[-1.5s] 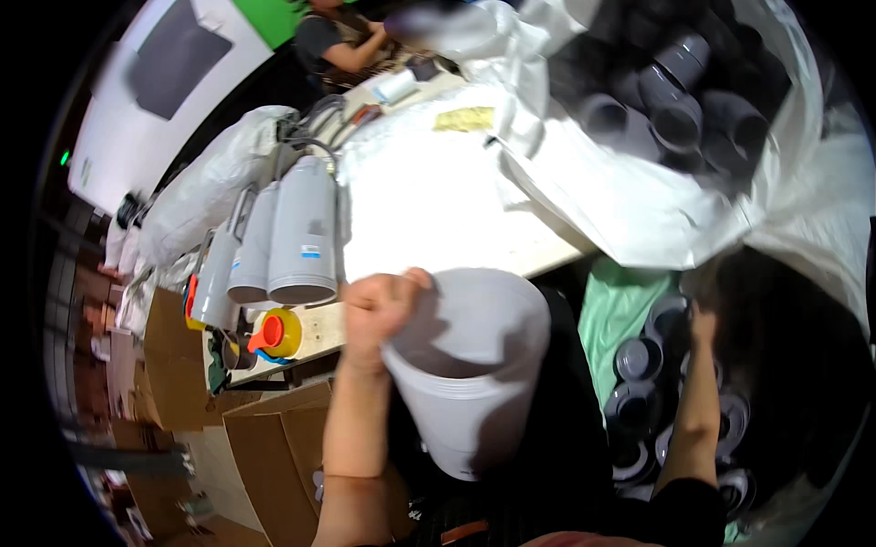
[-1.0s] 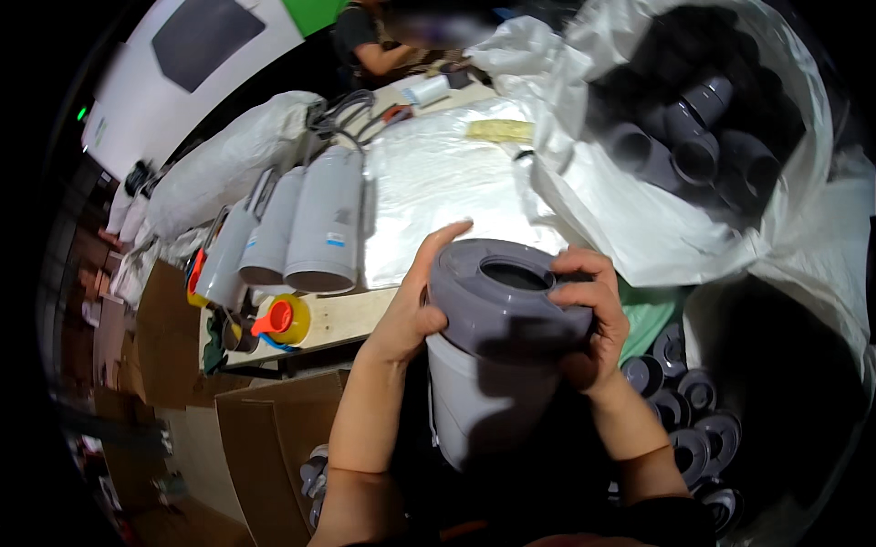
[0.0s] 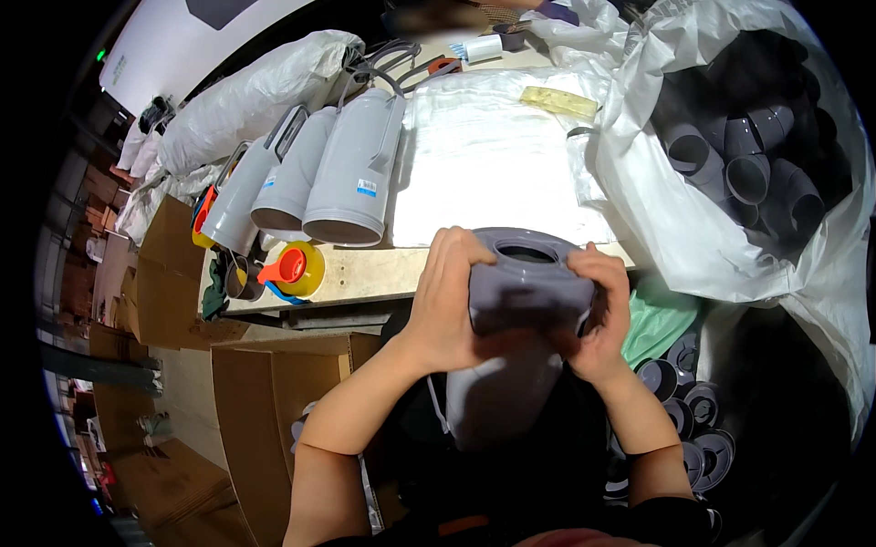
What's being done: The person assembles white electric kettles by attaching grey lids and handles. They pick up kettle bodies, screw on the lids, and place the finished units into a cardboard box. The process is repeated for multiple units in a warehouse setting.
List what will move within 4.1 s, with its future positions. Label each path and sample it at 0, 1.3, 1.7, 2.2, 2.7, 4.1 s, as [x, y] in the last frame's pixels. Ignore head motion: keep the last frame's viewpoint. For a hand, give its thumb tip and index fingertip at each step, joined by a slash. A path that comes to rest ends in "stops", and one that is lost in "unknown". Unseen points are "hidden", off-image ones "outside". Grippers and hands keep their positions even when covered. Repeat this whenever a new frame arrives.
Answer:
white kettle body: [500, 383] [551, 383] [551, 380] [554, 389] [371, 347] hidden
grey ring-shaped lid: [527, 280] [646, 358] [642, 351] [665, 320] hidden hidden
clear plastic bag: [479, 171] [498, 192] [533, 245] [630, 280] [364, 321] hidden
white kettle body: [356, 171] [356, 171] [356, 171] [356, 171] hidden [378, 172]
left hand: [521, 320]/[494, 261] [492, 175]/[492, 183] [532, 211]/[537, 225] [562, 323]/[559, 329] [485, 468]/[487, 454] [393, 243]/[387, 234]
right hand: [537, 333]/[575, 272] [541, 259]/[541, 255] [557, 255]/[551, 250] [660, 309]/[670, 295] [408, 410]/[396, 371] [645, 133]/[670, 114]

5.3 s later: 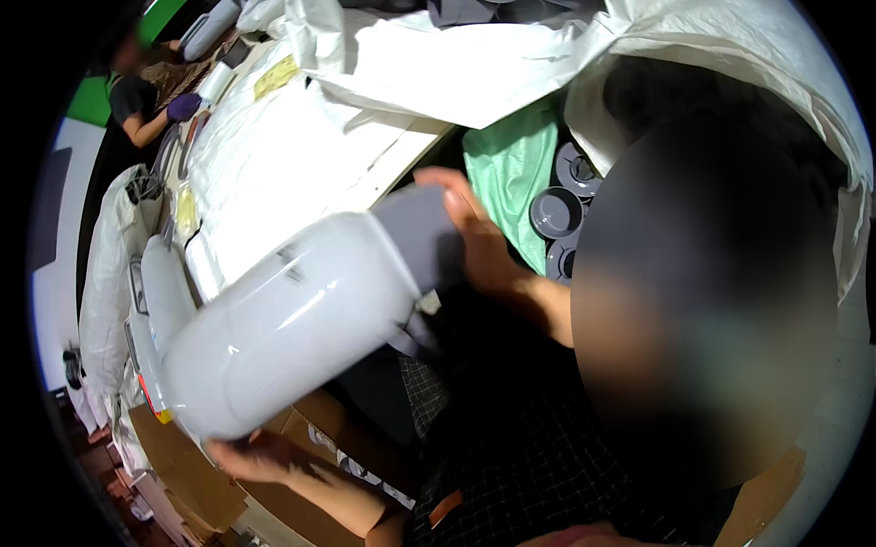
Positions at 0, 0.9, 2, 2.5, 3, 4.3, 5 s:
white kettle body: [287, 325] [333, 349] [357, 379] [379, 322] [382, 332] [415, 301] [348, 299]
grey cup-shaped cap: [418, 235] hidden hidden [401, 396] hidden [401, 376] [414, 389]
grey ring-shaped lid: hidden [279, 242] [319, 251] [319, 215] [429, 226] [463, 211] [283, 198]
clear plastic bag: [287, 171] [287, 171] [287, 171] [287, 171] [287, 171] [296, 207] [351, 279]
left hand: [206, 440]/[200, 408] [206, 315]/[242, 196] [351, 293]/[263, 246] [284, 201]/[286, 221] [283, 268]/[297, 263] [319, 209]/[332, 231] [441, 432]/[430, 423]
right hand: [453, 204]/[418, 189] [348, 297]/[320, 184] [351, 291]/[363, 190] [317, 233]/[315, 186] [510, 159]/[482, 175] [367, 217]/[365, 204] [431, 340]/[413, 304]

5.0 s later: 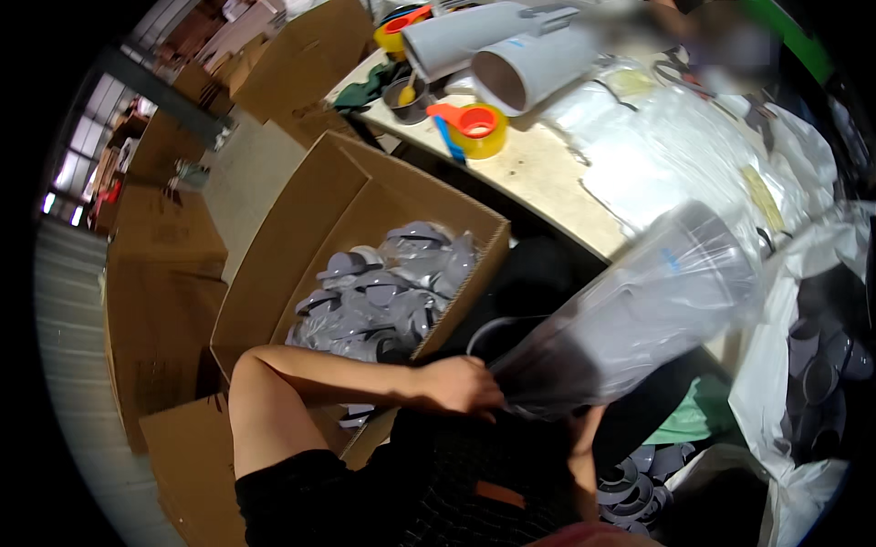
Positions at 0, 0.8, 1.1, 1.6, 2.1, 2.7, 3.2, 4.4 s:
white kettle body: [623, 321] [411, 254] [411, 254] [411, 254] [411, 254] [411, 254] [411, 254] hidden
grey cup-shaped cap: [527, 383] [458, 291] [429, 251] [429, 251] [429, 251] [429, 251] [429, 251] hidden
clear plastic bag: [630, 315] [409, 255] [409, 255] [409, 255] [409, 255] [409, 255] [409, 255] hidden
left hand: [487, 418]/[495, 404] [426, 204]/[414, 207] [435, 304]/[407, 271] [359, 373]/[359, 370] [390, 409]/[363, 382] [364, 316]/[336, 313] [361, 288]/[328, 265] [264, 413]/[251, 413]
right hand: [580, 397]/[602, 370] [576, 383]/[568, 376] [548, 355]/[543, 350] [563, 363]/[558, 361] [564, 375]/[562, 374] [565, 367]/[564, 366] [574, 366]/[571, 363] [473, 214]/[470, 204]

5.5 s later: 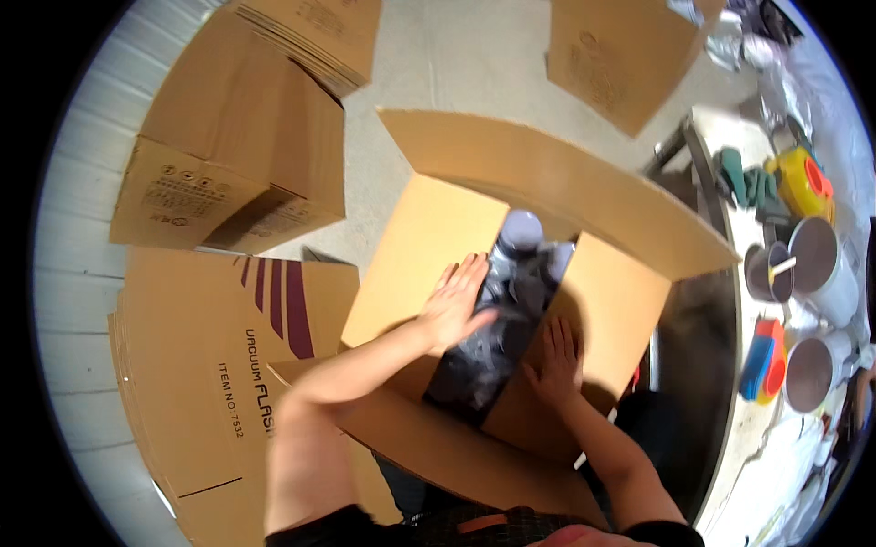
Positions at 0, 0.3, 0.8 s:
cardboard box: [506, 315] [538, 281] [548, 285]
left hand: [491, 317]/[483, 261] [504, 349]/[496, 305] [519, 303]/[499, 270]
right hand: [526, 367]/[549, 325] [559, 286]/[584, 238] [556, 215]/[591, 188]

